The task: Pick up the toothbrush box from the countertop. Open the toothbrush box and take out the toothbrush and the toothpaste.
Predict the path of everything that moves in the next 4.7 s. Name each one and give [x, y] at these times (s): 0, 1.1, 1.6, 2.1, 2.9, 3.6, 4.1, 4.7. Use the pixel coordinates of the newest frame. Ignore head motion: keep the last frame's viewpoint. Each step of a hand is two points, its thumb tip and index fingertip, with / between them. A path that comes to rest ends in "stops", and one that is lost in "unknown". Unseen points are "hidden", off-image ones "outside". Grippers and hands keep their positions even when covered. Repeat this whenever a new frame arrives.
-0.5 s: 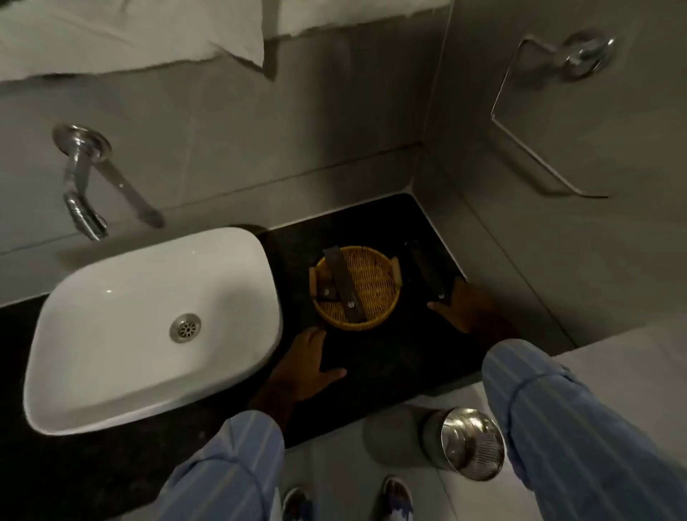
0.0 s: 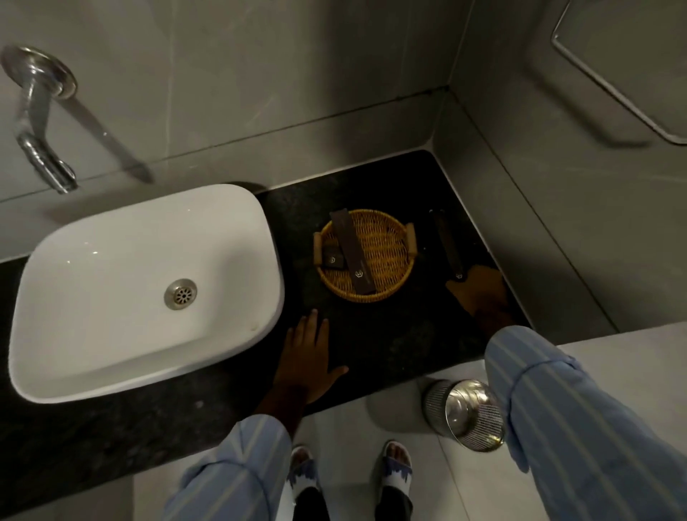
long dark brown toothbrush box: [448, 245] [430, 149] [431, 104] [429, 79] [437, 30] outside outside outside
small red and blue toothpaste tube: hidden hidden hidden hidden hidden [363, 84] [375, 81] [391, 76]
left hand: [350, 363]/[325, 316] [390, 57]/[378, 73] outside outside [294, 39]/[310, 41] [355, 73]/[376, 65] [420, 71]/[409, 64] [384, 83]/[357, 116]
right hand: [450, 283]/[463, 285] [489, 234]/[490, 206] [521, 187]/[514, 150] [487, 175]/[497, 142] [477, 5]/[458, 15] outside outside outside

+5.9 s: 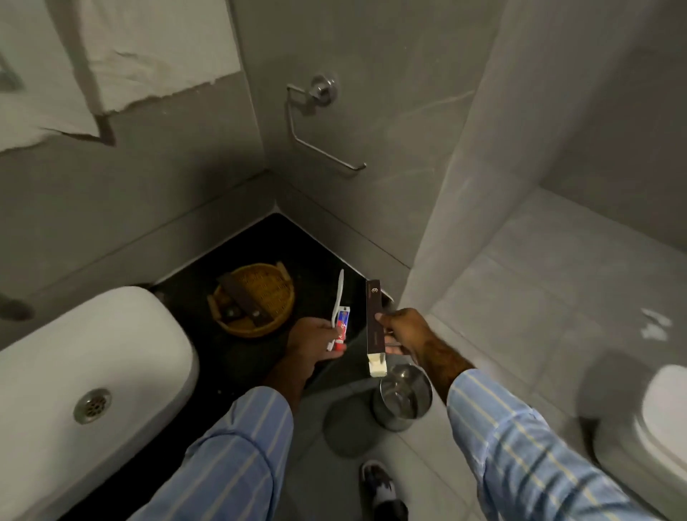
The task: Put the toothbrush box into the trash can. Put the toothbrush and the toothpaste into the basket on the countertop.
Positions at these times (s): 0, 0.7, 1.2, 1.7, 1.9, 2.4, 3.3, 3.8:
long dark brown toothbrush box: [375, 322] [426, 388] hidden hidden hidden hidden hidden hidden
white toothbrush: [337, 305] [394, 352] [399, 349] [356, 309] [322, 297] [283, 280] [265, 266] [269, 270]
small red and blue toothpaste tube: [341, 328] [391, 376] [389, 372] [348, 322] [322, 306] [267, 276] [246, 275] [249, 273]
left hand: [344, 337]/[342, 333] [393, 378]/[390, 379] [391, 373]/[387, 371] [342, 321]/[335, 317] [313, 297]/[312, 293] [259, 271]/[255, 266] [244, 261]/[245, 261] [249, 257]/[251, 255]
right hand: [378, 317]/[377, 325] [431, 378]/[426, 387] [427, 342]/[430, 353] [364, 293]/[362, 282] [323, 299]/[325, 297] [276, 282]/[278, 275] [258, 258]/[256, 242] [262, 261]/[263, 247]

